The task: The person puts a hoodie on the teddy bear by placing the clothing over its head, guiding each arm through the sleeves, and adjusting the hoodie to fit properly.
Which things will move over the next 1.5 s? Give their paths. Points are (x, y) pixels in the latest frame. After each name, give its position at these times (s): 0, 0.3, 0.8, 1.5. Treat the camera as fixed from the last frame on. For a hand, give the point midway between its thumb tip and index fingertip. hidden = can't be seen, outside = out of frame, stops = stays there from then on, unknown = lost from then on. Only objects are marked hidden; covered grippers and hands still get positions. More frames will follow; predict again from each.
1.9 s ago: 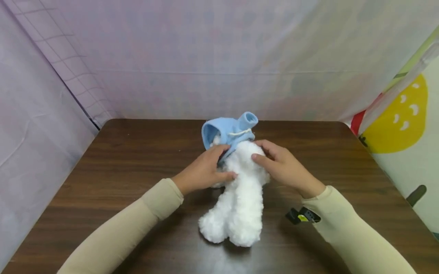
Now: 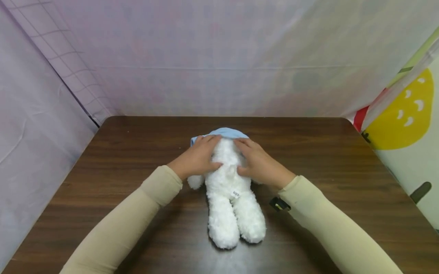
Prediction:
left hand: (228, 149) (229, 150) (229, 155) (227, 160)

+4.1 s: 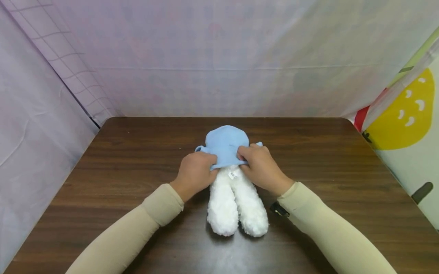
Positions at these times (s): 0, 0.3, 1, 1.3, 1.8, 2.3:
left hand: (218, 168) (218, 176) (228, 158) (227, 161) (224, 171) (227, 167)
right hand: (250, 163) (246, 170) (240, 155) (240, 159) (244, 168) (243, 164)

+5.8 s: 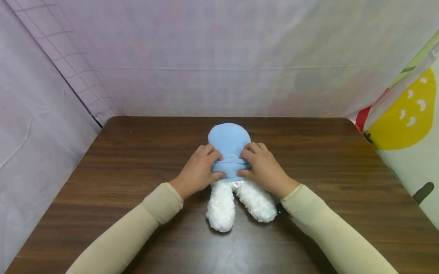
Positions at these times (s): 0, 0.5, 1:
white teddy bear: (233, 183) (232, 183) (232, 172)

